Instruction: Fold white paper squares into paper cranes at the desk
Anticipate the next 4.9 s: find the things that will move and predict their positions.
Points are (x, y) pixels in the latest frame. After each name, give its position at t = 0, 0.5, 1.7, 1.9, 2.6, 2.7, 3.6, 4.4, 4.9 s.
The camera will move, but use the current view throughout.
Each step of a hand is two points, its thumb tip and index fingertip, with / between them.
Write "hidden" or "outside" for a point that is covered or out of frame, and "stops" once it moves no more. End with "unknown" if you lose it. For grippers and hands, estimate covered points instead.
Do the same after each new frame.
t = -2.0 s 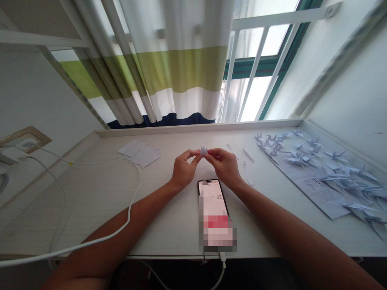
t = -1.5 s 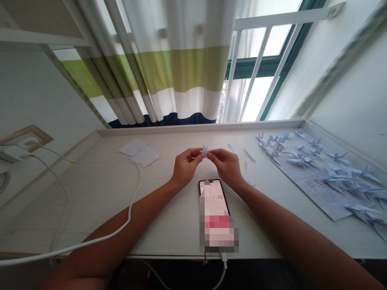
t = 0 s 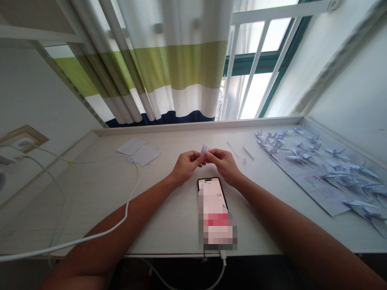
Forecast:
white paper crane: (204, 151) (204, 150) (199, 148) (198, 146) (203, 151) (204, 151) (211, 163) (202, 155) (204, 154)
left hand: (207, 155)/(206, 159) (206, 154)/(208, 160) (198, 149)/(204, 153) (198, 148)/(203, 152) (206, 154)/(207, 158) (206, 155)/(207, 157) (212, 168)/(211, 153) (208, 158)/(206, 160) (208, 159)/(206, 159)
right hand: (206, 153)/(204, 157) (207, 150)/(204, 155) (202, 160)/(196, 159) (201, 163)/(196, 162) (201, 157)/(202, 156) (202, 157)/(202, 156) (210, 153)/(210, 160) (209, 155)/(205, 147) (208, 151)/(211, 154)

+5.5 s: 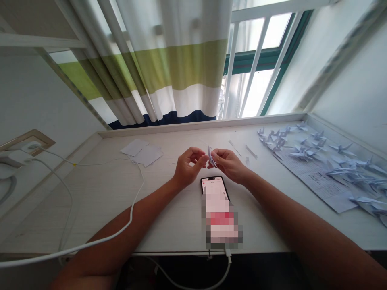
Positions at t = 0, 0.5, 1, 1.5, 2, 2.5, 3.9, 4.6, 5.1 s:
right hand: (212, 153)/(211, 161) (212, 155)/(209, 162) (209, 155)/(209, 156) (208, 156)/(209, 157) (208, 155)/(208, 156) (207, 156)/(208, 157) (209, 153)/(209, 156) (210, 153)/(210, 156) (208, 153)/(207, 154)

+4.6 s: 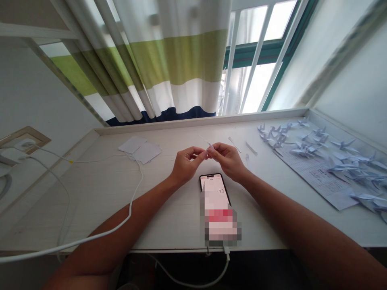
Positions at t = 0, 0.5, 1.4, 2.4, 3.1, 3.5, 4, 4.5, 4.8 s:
white paper crane: (209, 150) (208, 152) (206, 151) (203, 154) (205, 150) (214, 151) (233, 165) (256, 180) (273, 152)
left hand: (208, 152)/(208, 154) (205, 150)/(205, 153) (204, 151)/(204, 153) (202, 151)/(202, 150) (201, 146)/(203, 141) (213, 146)/(212, 143) (230, 173)/(232, 163) (252, 182)/(248, 176) (273, 150)/(259, 147)
right hand: (208, 149)/(209, 153) (207, 150)/(205, 151) (207, 153)/(206, 153) (204, 156)/(203, 156) (210, 155)/(207, 148) (214, 153)/(211, 144) (242, 173)/(230, 167) (268, 183)/(254, 176) (281, 155)/(273, 152)

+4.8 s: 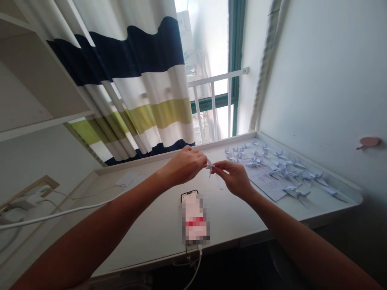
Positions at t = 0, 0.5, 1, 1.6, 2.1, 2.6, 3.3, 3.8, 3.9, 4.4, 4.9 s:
white paper crane: (210, 167) (230, 154) (219, 151) (226, 153) (224, 152) hidden hidden hidden hidden hidden hidden
white paper square: (137, 180) (137, 180) (137, 180) (137, 180) (137, 180) (137, 180) (138, 182) (148, 172) (149, 173) (135, 184) (156, 168)
white paper square: (125, 180) (125, 180) (125, 180) (125, 180) (125, 180) (125, 180) (125, 180) (125, 180) (123, 183) (127, 185) (119, 190)
left hand: (207, 166)/(204, 165) (229, 151)/(227, 153) (220, 150)/(219, 151) (227, 151)/(227, 152) (218, 145)/(218, 146) (134, 173)/(137, 170) (139, 191)/(138, 183) (133, 189)/(129, 183) (125, 188)/(119, 181) (112, 187)/(115, 189) (133, 178)/(134, 179)
right hand: (213, 168)/(212, 167) (231, 154)/(230, 155) (234, 150)/(232, 150) (228, 149)/(226, 151) (223, 143)/(222, 146) (153, 180)/(149, 178) (146, 184)/(146, 185) (153, 171)/(158, 174) (154, 172)/(158, 175) (141, 182)/(145, 186) (161, 162)/(164, 164)

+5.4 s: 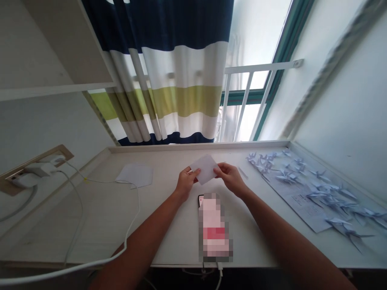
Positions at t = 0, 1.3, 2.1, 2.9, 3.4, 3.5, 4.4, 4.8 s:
white paper square: (204, 169) (206, 168) (205, 171) (209, 176) (211, 180) stops
left hand: (201, 167)/(200, 165) (197, 171)/(197, 167) (194, 171)/(194, 166) (204, 177)/(205, 178) (208, 183)/(208, 184) (208, 184)/(208, 187) (210, 183)/(209, 181) (210, 181)/(210, 183)
right hand: (214, 168)/(213, 167) (215, 169)/(215, 165) (216, 169)/(214, 167) (210, 171)/(208, 172) (207, 175)/(207, 174) (208, 173)/(209, 175) (220, 162)/(213, 166) (216, 164)/(212, 168)

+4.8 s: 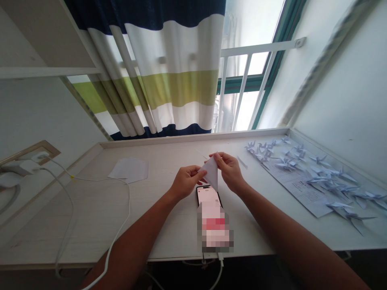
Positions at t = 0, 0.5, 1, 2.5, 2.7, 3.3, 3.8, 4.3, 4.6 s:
white paper square: (211, 172) (210, 171) (211, 172) (197, 177) (194, 172) (192, 168) (196, 166) (192, 163) (193, 164)
left hand: (208, 171)/(208, 173) (207, 171)/(206, 174) (205, 170)/(205, 173) (199, 163)/(198, 166) (192, 158)/(192, 161) (188, 155)/(189, 159) (195, 160)/(196, 167) (189, 155)/(191, 161) (192, 157)/(193, 162)
right hand: (214, 153)/(210, 157) (211, 157)/(209, 166) (216, 155)/(212, 160) (199, 171)/(202, 181) (198, 171)/(201, 179) (200, 170)/(203, 177) (205, 166)/(209, 174) (207, 170)/(202, 159) (204, 174)/(197, 168)

